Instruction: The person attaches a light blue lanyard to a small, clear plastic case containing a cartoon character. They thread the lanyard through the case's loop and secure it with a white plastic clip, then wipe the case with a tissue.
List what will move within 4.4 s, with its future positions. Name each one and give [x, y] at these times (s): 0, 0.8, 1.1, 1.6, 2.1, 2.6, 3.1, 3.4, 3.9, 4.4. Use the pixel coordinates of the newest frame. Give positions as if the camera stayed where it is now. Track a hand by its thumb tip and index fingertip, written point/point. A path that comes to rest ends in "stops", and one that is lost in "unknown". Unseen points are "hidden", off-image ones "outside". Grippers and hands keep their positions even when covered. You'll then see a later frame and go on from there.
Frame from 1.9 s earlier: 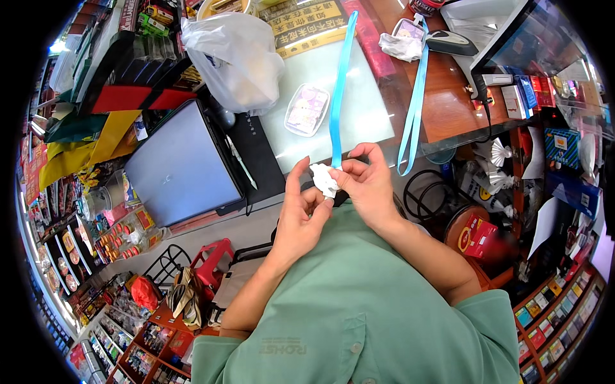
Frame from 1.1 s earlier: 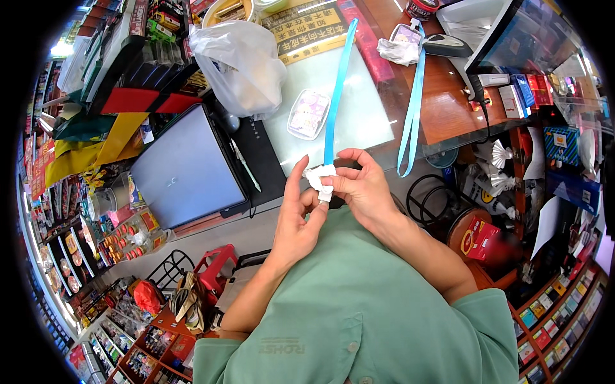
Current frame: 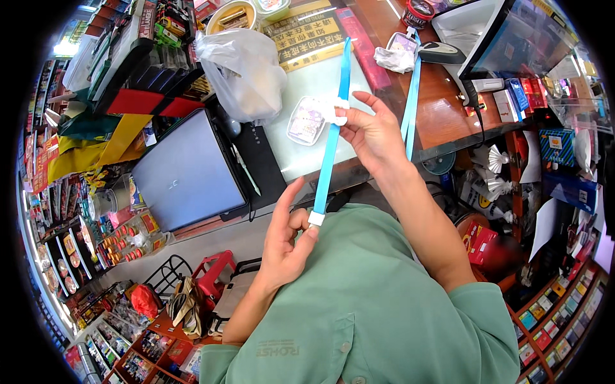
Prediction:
light blue lanyard: [334, 134] [341, 104] [327, 113] [289, 123] [246, 198] [252, 167] [260, 187] [239, 175] [259, 151] [324, 186]
crumpled white tissue: [334, 109] outside outside outside [268, 120] [334, 34] [315, 55] stops
left hand: [313, 230]/[296, 180] [289, 246]/[287, 214] [294, 245]/[296, 216] [297, 238]/[295, 216] [293, 173]/[296, 150] [269, 177]/[294, 177] [265, 176]/[273, 162] [242, 169]/[233, 156] [174, 151]/[189, 126] [228, 175]/[234, 173]
right hand: [340, 109]/[355, 94] outside outside outside [264, 140]/[256, 98] [347, 35]/[344, 25] [306, 150]/[281, 132] [291, 135]/[276, 116] unknown

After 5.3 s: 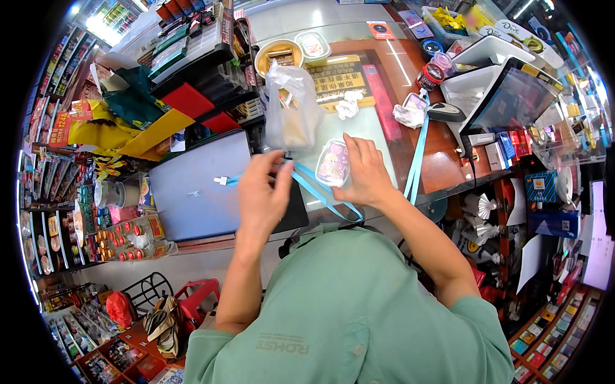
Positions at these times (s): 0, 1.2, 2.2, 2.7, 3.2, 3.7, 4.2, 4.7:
clear plastic case with cartoon card: [332, 163] [339, 141] [333, 155] [337, 163] [335, 165] [337, 162] [340, 167] [342, 167]
left hand: [290, 165]/[283, 155] [313, 151]/[317, 148] [314, 154]/[326, 142] [320, 162]/[332, 151] [320, 158]/[334, 159] [322, 155]/[329, 167] [328, 159]/[337, 169] [331, 157]/[337, 172]
right hand: [339, 185]/[348, 136] [365, 162]/[363, 157] [352, 172]/[351, 144] [357, 165]/[348, 147] [350, 166]/[347, 160] [342, 183]/[343, 178] [344, 186]/[345, 183] [344, 190]/[346, 181]

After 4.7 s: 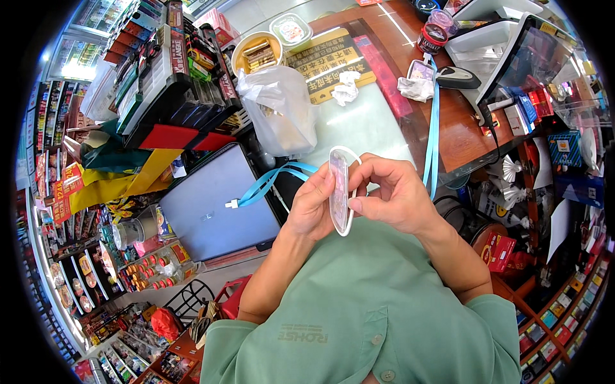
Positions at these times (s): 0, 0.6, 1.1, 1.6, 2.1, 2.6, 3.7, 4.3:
clear plastic case with cartoon card: [339, 191] [343, 192] [344, 192] [344, 195] [342, 193] [332, 188] [326, 184] [338, 197]
clear plastic case lid: hidden hidden hidden hidden [357, 190] [349, 197] [348, 176] [347, 189]
left hand: [331, 167]/[342, 180] [330, 170]/[349, 172] [330, 174]/[352, 169] [335, 175]/[358, 169] [333, 167]/[354, 160] [312, 164]/[346, 161] [353, 193]/[334, 163] [360, 219]/[340, 169]
right hand: [351, 203]/[351, 192] [360, 206]/[352, 193] [360, 205]/[355, 194] [357, 203]/[353, 195] [351, 196]/[353, 179] [345, 205]/[336, 180] [350, 214]/[335, 195] [361, 209]/[347, 198]

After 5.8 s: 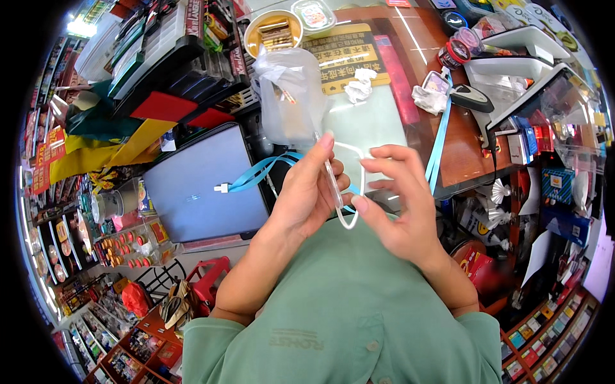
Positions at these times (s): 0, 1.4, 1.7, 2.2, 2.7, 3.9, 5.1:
clear plastic case with cartoon card: [331, 179] [335, 186] [339, 186] [355, 159] [353, 167] [364, 186] [368, 197]
clear plastic case lid: [349, 182] [347, 167] [349, 168] [370, 193] hidden [353, 170] [361, 189]
left hand: [322, 135]/[335, 156] [308, 131]/[337, 161] [312, 134]/[337, 162] [353, 164]/[352, 140] [369, 188]/[343, 145] [376, 217]/[361, 147] [385, 223]/[376, 167]
right hand: [359, 204]/[363, 166] [351, 203]/[348, 193] [355, 207]/[350, 191] [387, 164]/[376, 150] [373, 166]/[358, 150] [378, 190]/[362, 165] [380, 190]/[369, 169]

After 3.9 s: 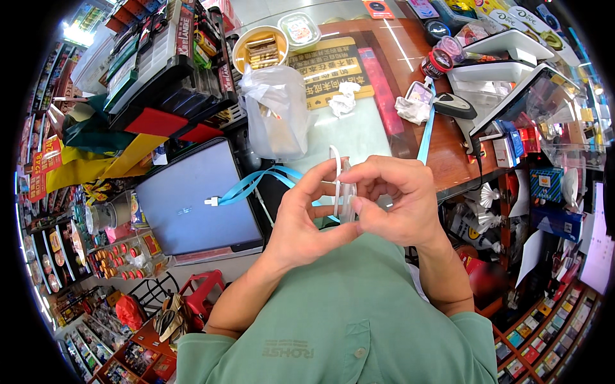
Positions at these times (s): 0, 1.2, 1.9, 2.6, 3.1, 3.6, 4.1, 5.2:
clear plastic case with cartoon card: [347, 197] [352, 208] [350, 209] [351, 208] [350, 212] [351, 213] [349, 216] [343, 233]
clear plastic case lid: [336, 182] [344, 200] [343, 201] [341, 199] [340, 201] [341, 201] [342, 203] hidden
left hand: [359, 226]/[344, 159] [368, 231]/[359, 178] [363, 229]/[356, 181] [369, 231]/[352, 180] [369, 233]/[354, 181] [366, 236]/[355, 181] [365, 240]/[358, 187] [342, 255]/[358, 199]
right hand: [361, 201]/[343, 177] [362, 201]/[351, 180] [361, 206]/[351, 177] [362, 211]/[353, 182] [362, 214]/[352, 183] [363, 214]/[356, 183] [361, 218]/[355, 188] [346, 236]/[340, 210]

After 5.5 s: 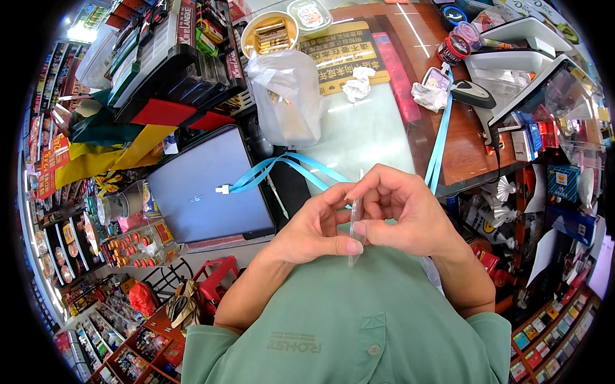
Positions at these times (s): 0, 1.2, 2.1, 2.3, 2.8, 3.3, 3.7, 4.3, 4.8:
crumpled white tissue: [358, 84] [358, 84] [358, 84] [358, 84] [358, 84] [358, 84] [358, 84] [356, 82] [291, 167]
clear plastic case with cartoon card: [356, 224] [359, 219] [333, 204] [299, 202] [291, 196] [294, 189] [298, 192] [282, 197] [293, 186]
clear plastic case lid: hidden [347, 205] hidden hidden hidden [301, 188] [369, 138] [338, 147] hidden
left hand: [359, 250]/[369, 189] [372, 248]/[363, 191] [319, 211]/[346, 170] [257, 215]/[323, 156] [247, 220]/[311, 142] [252, 219]/[313, 135] [254, 214]/[317, 146] [242, 215]/[300, 150] [257, 206]/[309, 141]
right hand: [361, 228]/[355, 203] [370, 234]/[366, 206] [353, 201]/[344, 152] [382, 180]/[379, 131] [337, 251]/[342, 209] [334, 232]/[326, 203] [397, 129]/[396, 118] [361, 84]/[361, 73] [326, 184]/[309, 175]

